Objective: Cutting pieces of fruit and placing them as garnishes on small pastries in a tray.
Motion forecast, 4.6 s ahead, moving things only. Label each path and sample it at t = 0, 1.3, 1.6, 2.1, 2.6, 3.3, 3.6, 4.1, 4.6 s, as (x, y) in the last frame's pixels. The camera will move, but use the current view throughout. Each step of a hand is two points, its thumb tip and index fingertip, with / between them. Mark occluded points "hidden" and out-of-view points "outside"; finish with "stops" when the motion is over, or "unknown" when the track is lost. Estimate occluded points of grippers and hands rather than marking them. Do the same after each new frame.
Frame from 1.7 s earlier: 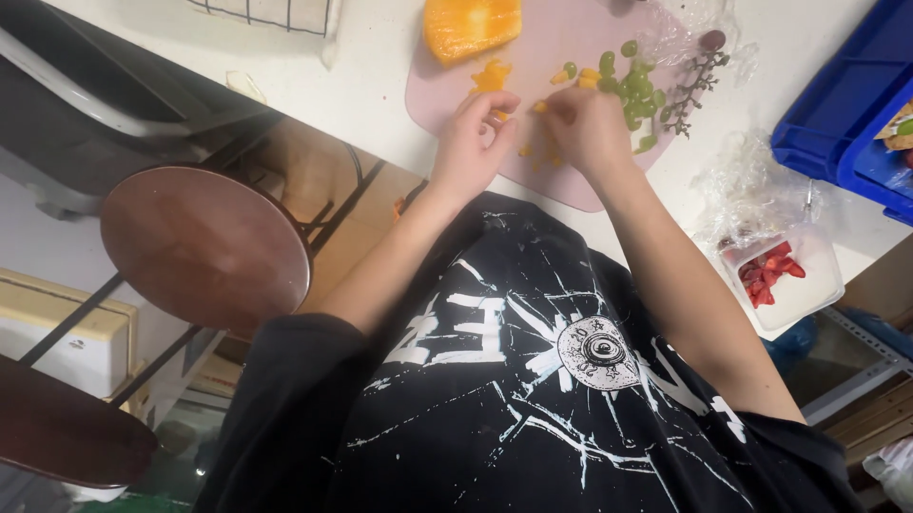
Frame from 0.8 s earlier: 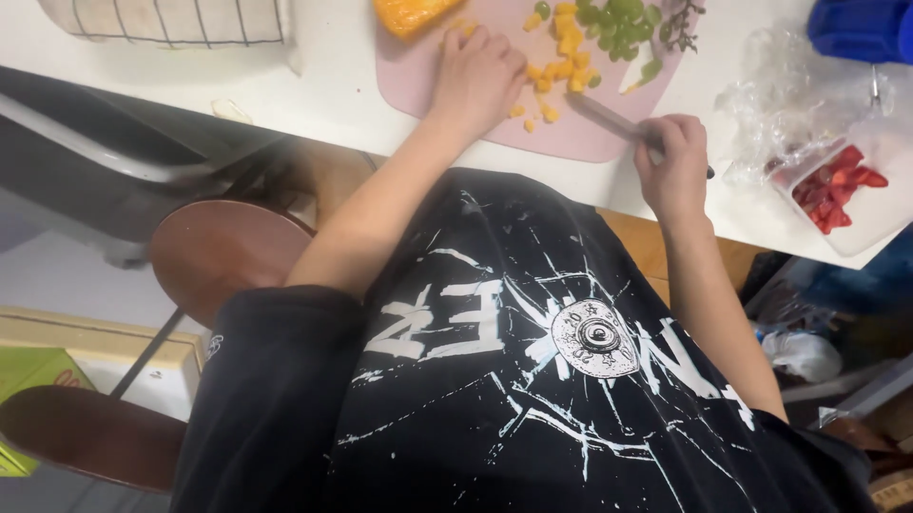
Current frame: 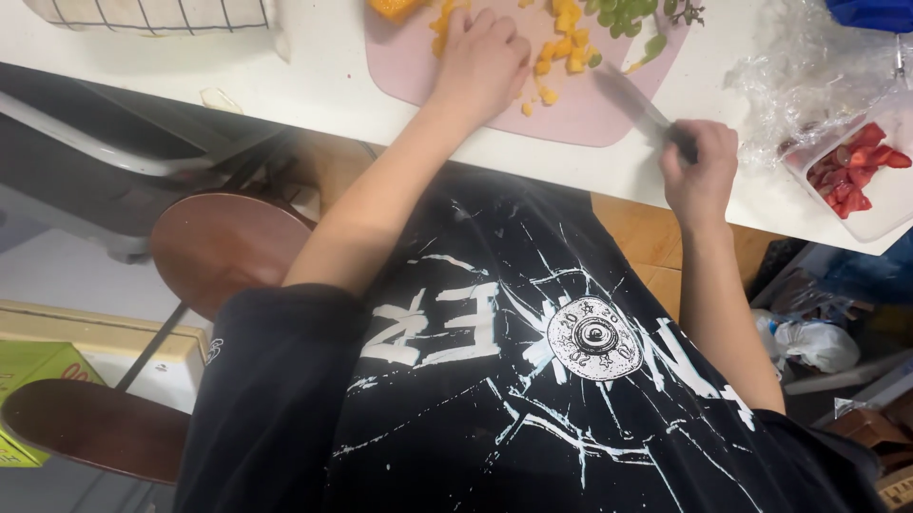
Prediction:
black-handled knife: (653, 115) (563, 131) (558, 128) (550, 128) (547, 124) (541, 112) (552, 107) (538, 117) (539, 122)
left hand: (526, 67)/(521, 58) (500, 78)/(496, 60) (509, 91)/(506, 72) (513, 99)/(504, 94) (514, 98)/(505, 83) (514, 99)/(506, 93) (515, 97)/(502, 89) (513, 92)/(503, 82) (507, 86)/(499, 83)
right hand: (672, 147)/(679, 127) (580, 153)/(573, 152) (577, 154)/(569, 152) (567, 152)/(558, 162) (562, 154)/(550, 154) (554, 140)/(545, 136) (562, 139)/(555, 128) (554, 148)/(549, 135) (556, 152)/(550, 138)

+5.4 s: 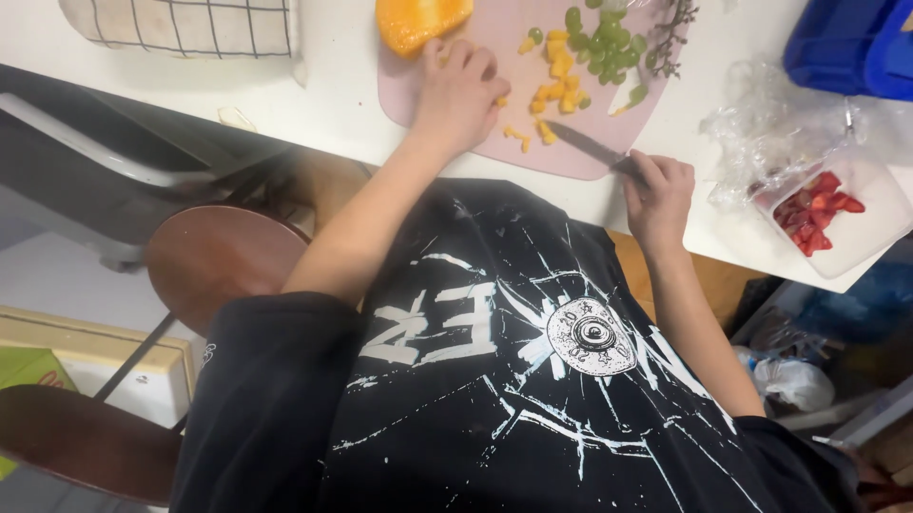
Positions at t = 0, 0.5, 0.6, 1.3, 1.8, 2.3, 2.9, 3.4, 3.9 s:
small mango cube: hidden hidden hidden hidden hidden (491, 113) (491, 107) (594, 144) (730, 193)
left hand: (493, 106)/(503, 90) (491, 107)/(491, 94) (488, 112)/(490, 96) (504, 112)/(504, 94) (508, 114)/(511, 91) (465, 105)/(468, 92) (469, 115)/(469, 102) (603, 181)/(621, 146) (718, 202)/(731, 190)
right hand: (626, 181)/(631, 153) (551, 150)/(557, 119) (536, 150)/(540, 119) (542, 143)/(543, 121) (538, 152)/(540, 132) (500, 127)/(495, 105) (499, 113)/(504, 101) (620, 156)/(615, 151) (727, 198)/(718, 187)

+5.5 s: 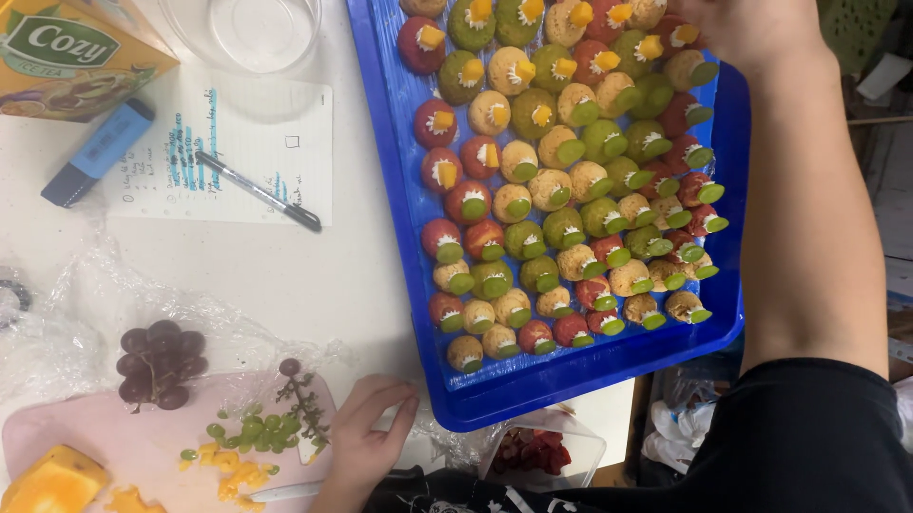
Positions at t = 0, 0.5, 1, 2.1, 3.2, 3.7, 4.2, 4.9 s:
small mango cube: hidden hidden hidden hidden hidden hidden (329, 363) (340, 392)
left hand: (412, 398)/(410, 389) (412, 400)/(409, 389) (409, 401)/(407, 389) (244, 477)/(231, 465) (256, 434)/(235, 416) (255, 436)/(241, 418) (272, 469)/(274, 441) (307, 475)/(309, 445)

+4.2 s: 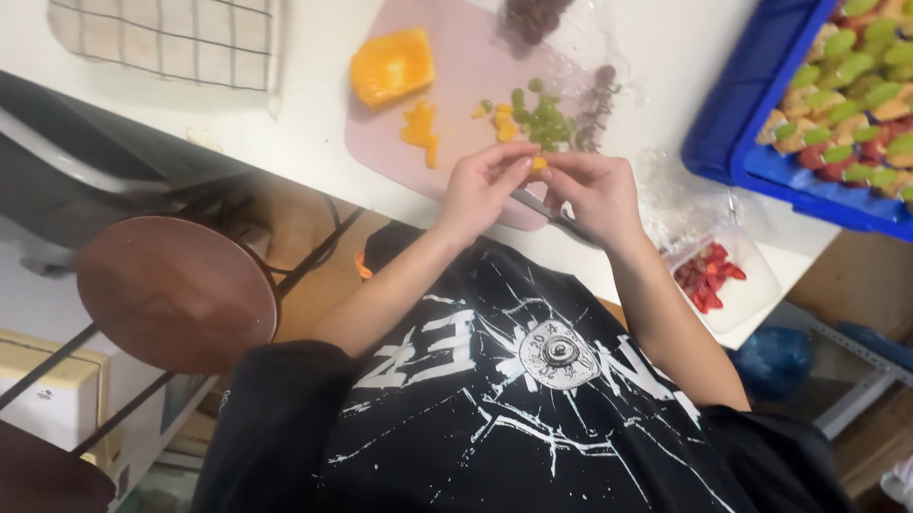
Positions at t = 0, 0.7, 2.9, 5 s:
small mango cube: (539, 164) (548, 201) outside outside
left hand: (525, 166)/(536, 150) (526, 200)/(535, 184) (648, 187)/(655, 182) (647, 178)/(653, 173)
right hand: (544, 174)/(537, 163) (537, 211)/(540, 190) outside outside

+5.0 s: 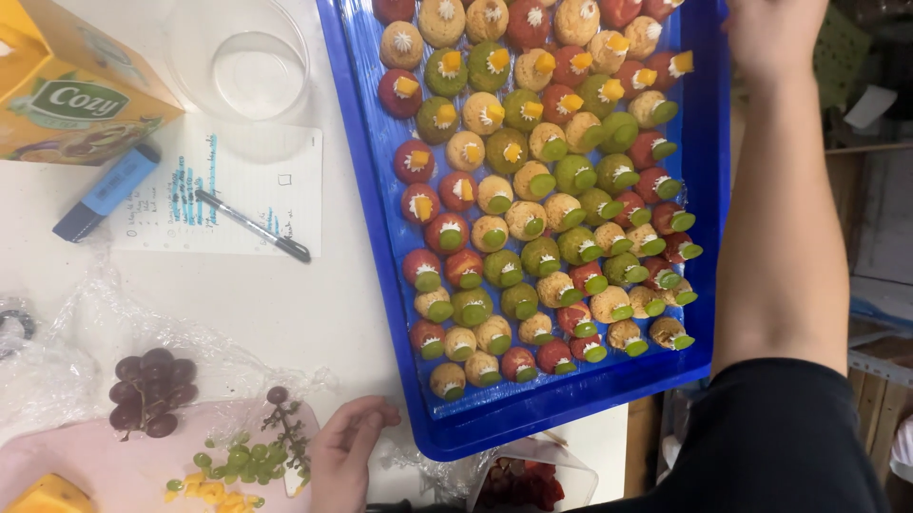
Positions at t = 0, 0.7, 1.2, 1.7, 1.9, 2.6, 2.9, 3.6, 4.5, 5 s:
black-handled knife: hidden outside outside (304, 466) (308, 465) (301, 490) (316, 502) (330, 476) outside outside
left hand: (377, 419)/(384, 402) (336, 483)/(337, 453) outside/(180, 503) outside outside/(178, 507) outside outside outside outside outside
right hand: outside (605, 332)/(607, 307) (350, 507)/(341, 490) (361, 454)/(350, 439) (365, 454)/(353, 439) (355, 466)/(342, 454) (354, 494)/(345, 482) (367, 484)/(368, 464) outside outside/(318, 504)

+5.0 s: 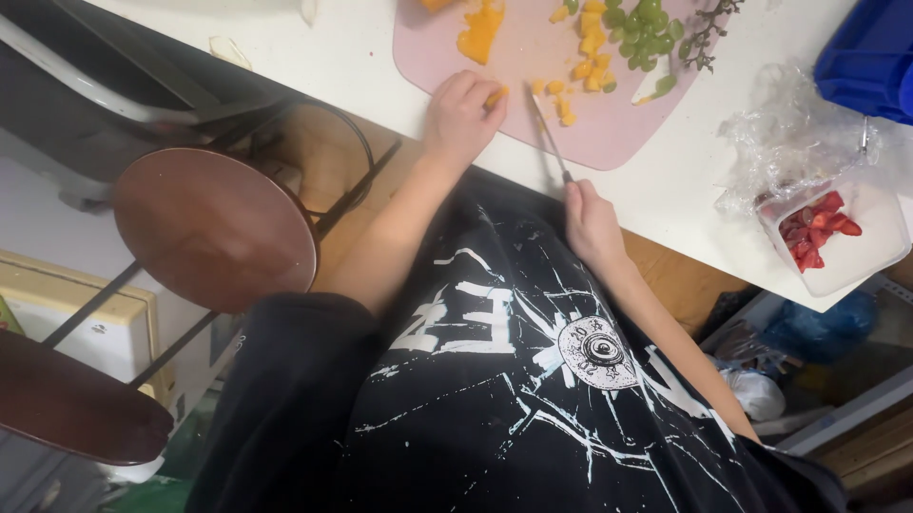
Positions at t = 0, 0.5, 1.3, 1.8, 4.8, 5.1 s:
black-handled knife: (559, 160) (541, 164) (534, 151) (539, 145) hidden hidden
short mango strip: (495, 97) (490, 96) (478, 111) (489, 105) hidden hidden
left hand: (502, 99)/(497, 93) (489, 110)/(484, 97) (487, 104)/(484, 93) (491, 109)/(485, 96) (848, 78)/(868, 56) (777, 50)/(784, 35)
right hand: (571, 186)/(570, 196) (555, 184)/(555, 190) (548, 176)/(550, 185) (561, 187)/(576, 158) outside outside

